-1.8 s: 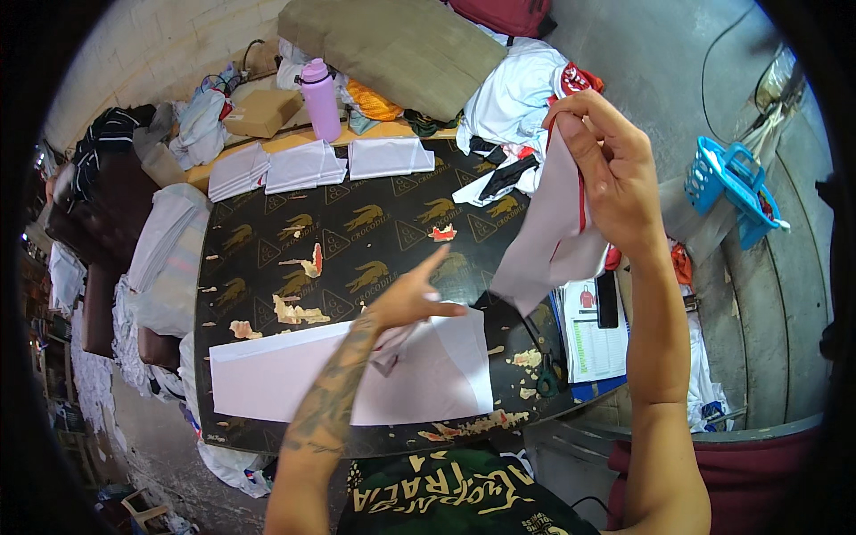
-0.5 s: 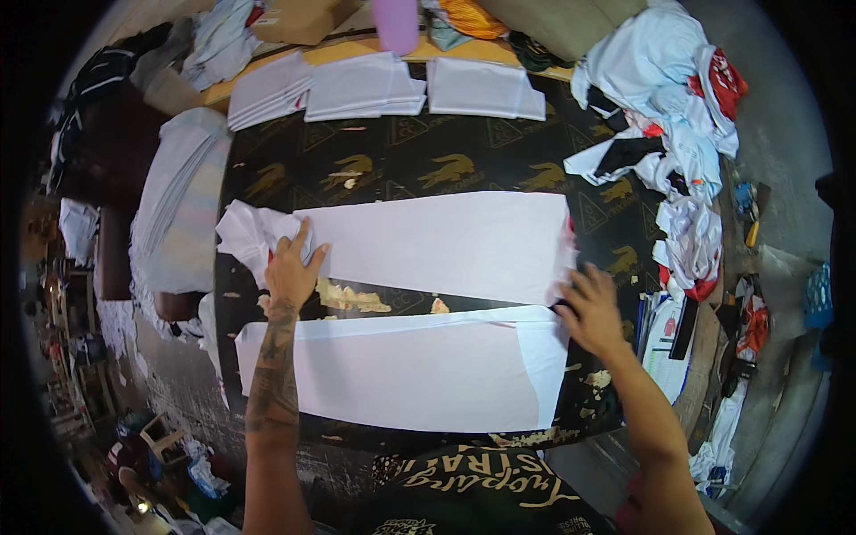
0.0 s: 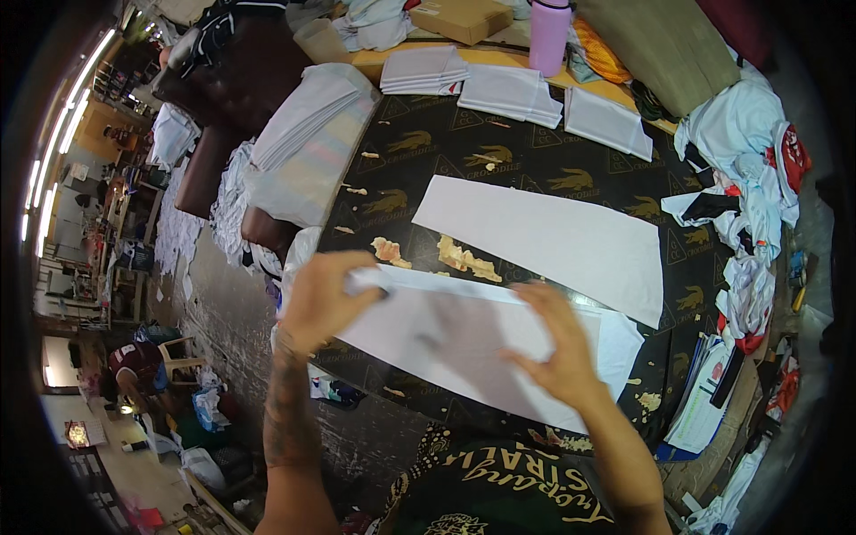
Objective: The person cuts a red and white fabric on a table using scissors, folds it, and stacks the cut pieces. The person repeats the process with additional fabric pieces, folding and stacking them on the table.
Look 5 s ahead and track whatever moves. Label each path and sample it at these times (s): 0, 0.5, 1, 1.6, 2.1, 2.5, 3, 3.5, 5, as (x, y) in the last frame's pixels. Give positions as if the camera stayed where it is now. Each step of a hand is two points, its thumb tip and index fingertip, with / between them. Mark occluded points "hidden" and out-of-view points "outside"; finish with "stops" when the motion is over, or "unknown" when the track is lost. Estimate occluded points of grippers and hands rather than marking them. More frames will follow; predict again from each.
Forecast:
white fabric panel with red inside: (455, 328) (497, 301) (565, 276) (536, 309) (542, 245) (544, 244) (545, 231) (552, 238) (603, 175)
left hand: (376, 292)/(372, 276) (388, 286)/(391, 273) (386, 248)/(387, 248) (407, 235)/(393, 225) (433, 192)/(420, 180) (420, 218)/(412, 187) (567, 299)/(580, 276) (640, 310)/(639, 301) (597, 154)/(586, 133)
right hand: (511, 351)/(524, 304) (628, 312)/(616, 294) (728, 289)/(716, 295) (673, 327)/(670, 340) (657, 262)/(662, 273) (652, 305)/(662, 293) (621, 267)/(621, 246) (645, 229)/(646, 224) (631, 262)/(655, 241)

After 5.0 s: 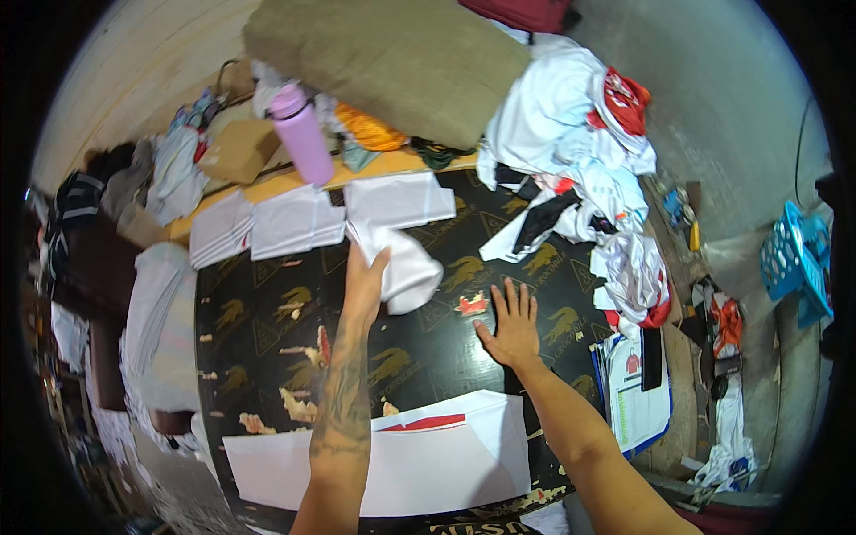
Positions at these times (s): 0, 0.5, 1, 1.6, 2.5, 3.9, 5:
white fabric panel with red inside: (401, 267) (487, 194) stops
white fabric offcut: (631, 274) (631, 274) (631, 274) (627, 269) (549, 382) (496, 326) (608, 276)
red fabric with white border: hidden hidden hidden (663, 322) (663, 322) (632, 281) outside
left hand: (385, 252)/(370, 231) (445, 196)/(429, 171) (467, 227)/(459, 198) (455, 394)/(448, 353) (100, 278)/(155, 178) (476, 331)/(474, 304) outside/(257, 473)
right hand: (480, 324)/(498, 288) (472, 329)/(491, 291) (471, 329)/(491, 291) (621, 279)/(635, 271) (724, 282)/(747, 244) (622, 304)/(630, 288) unknown

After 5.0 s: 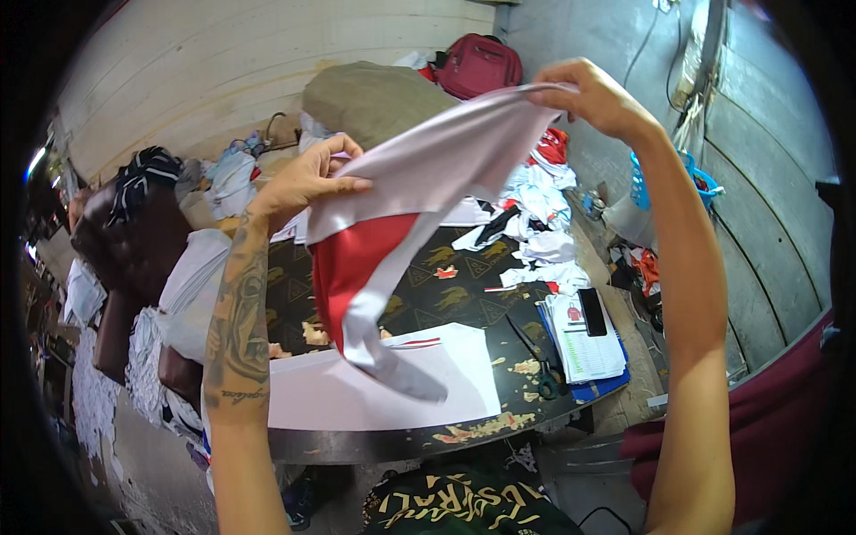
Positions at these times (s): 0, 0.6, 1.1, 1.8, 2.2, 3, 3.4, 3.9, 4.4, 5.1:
red fabric with white border: (395, 227) (307, 353) (402, 500) (375, 447) (390, 480) (358, 407) (333, 367) (321, 384) (341, 404) (350, 369)
left hand: (375, 173)/(363, 171) (253, 261)/(213, 202) (340, 386)/(343, 331) (169, 356)/(178, 346) (243, 472)/(245, 471) (247, 424)/(247, 419) (221, 377)/(223, 378) (226, 398)/(221, 396) (239, 444)/(230, 445) (235, 378)/(237, 383)
right hand: (530, 97)/(535, 100) (381, 159)/(400, 171) (396, 445)/(393, 395) (606, 298)/(605, 294) (565, 406)/(561, 404) (457, 373)/(459, 370) (493, 320)/(499, 329) (491, 343)/(497, 340) (466, 454)/(473, 444) (481, 369)/(493, 372)

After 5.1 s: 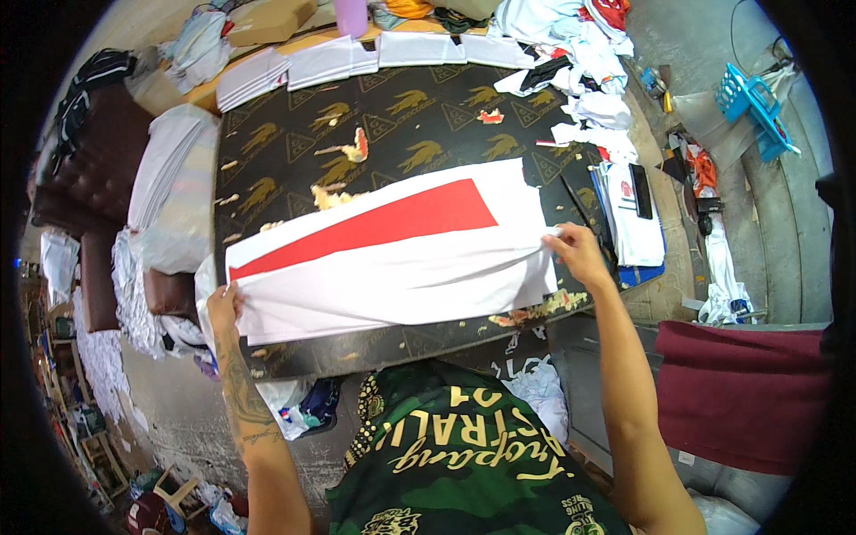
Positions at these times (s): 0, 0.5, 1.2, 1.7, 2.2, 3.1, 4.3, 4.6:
red fabric with white border: (395, 254) (399, 262) (402, 252) (377, 270) (379, 262) (397, 273) (445, 254) (441, 260)
left hand: (234, 283)/(237, 287) (230, 280)/(223, 289) (471, 232)/(461, 201) (244, 334)/(234, 334) (231, 327)/(224, 325) (248, 341)/(235, 340) (494, 299)/(488, 283) (435, 328)/(438, 318)
right hand: (541, 244)/(552, 249) (502, 192)/(520, 195) (525, 280)/(536, 282) (544, 271)/(554, 280) (563, 261)/(567, 264) (561, 287)/(564, 291) (548, 265)/(557, 277) (551, 289)/(558, 298)

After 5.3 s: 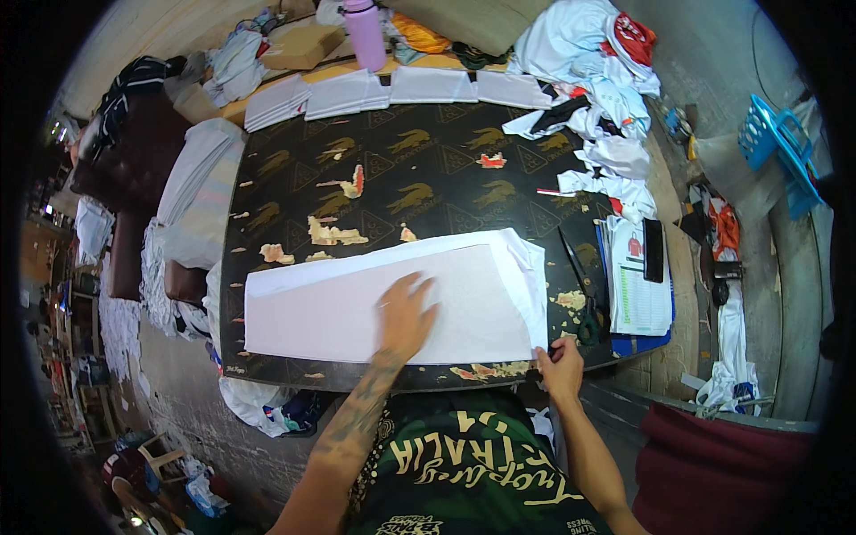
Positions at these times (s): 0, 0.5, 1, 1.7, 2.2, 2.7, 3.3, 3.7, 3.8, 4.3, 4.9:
red fabric with white border: (395, 301) (370, 312) (366, 309) (383, 311) (388, 313) (377, 309) (382, 312) (397, 307) (397, 307) (418, 300) (425, 309)
large green-handled scissors: (583, 294) (583, 294) (583, 294) (583, 294) (583, 294) (583, 294) (583, 294) (588, 295) (588, 293) (595, 343) (524, 386)
left hand: (431, 308)/(426, 281) (266, 354)/(260, 353) (255, 344)/(250, 346) (307, 339)/(278, 314) (273, 317)/(268, 304) (257, 343)/(252, 347) (260, 341)/(249, 329) (396, 335)/(393, 323) (456, 354)/(455, 342) (506, 363)/(505, 354) (500, 365)/(502, 359)
right hand: (542, 350)/(554, 353) (474, 355)/(478, 365) (494, 342)/(497, 357) (592, 323)/(608, 307) (514, 312)/(503, 289) (485, 354)/(485, 370) (516, 338)/(521, 351) (606, 326)/(624, 307) (600, 325)/(615, 305) (576, 385)/(580, 384) (498, 431)/(506, 419)

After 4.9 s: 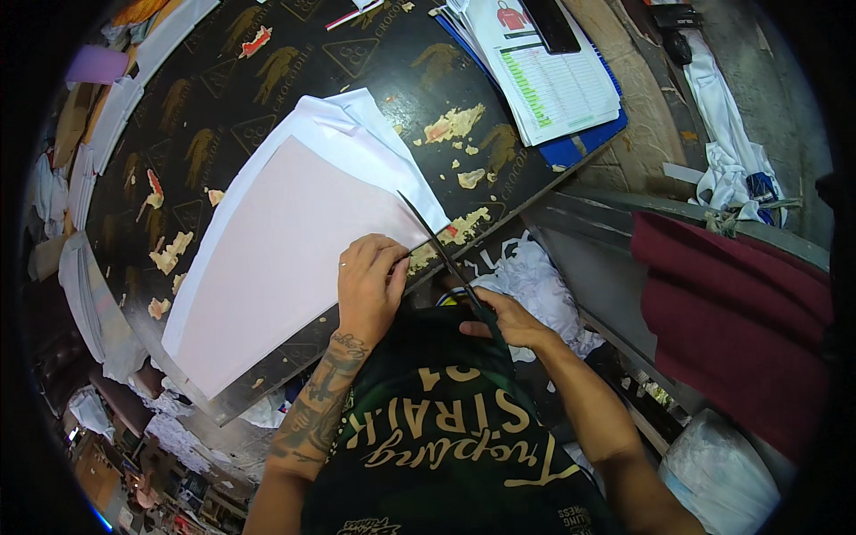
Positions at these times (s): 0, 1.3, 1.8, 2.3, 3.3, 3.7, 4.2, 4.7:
red fabric with white border: (301, 241) (288, 251) (289, 262) (278, 273) (280, 278) stops
large green-handled scissors: (452, 267) (397, 222) (351, 194) (325, 101) (261, 176) (237, 216) (212, 263) (196, 298)
left hand: (403, 262)/(401, 253) (412, 277)/(405, 268) (415, 271)/(412, 248) (354, 198)/(324, 177) (364, 190)/(332, 172) (370, 184)/(337, 165) (366, 185)/(341, 165) (365, 181)/(353, 165)
right hand: (458, 330)/(463, 304) (418, 286)/(461, 272) (383, 247)/(428, 251) (400, 89)/(398, 69) (325, 159)/(333, 103) (295, 196)/(295, 137) (263, 243)/(255, 189) (239, 290)/(223, 234)

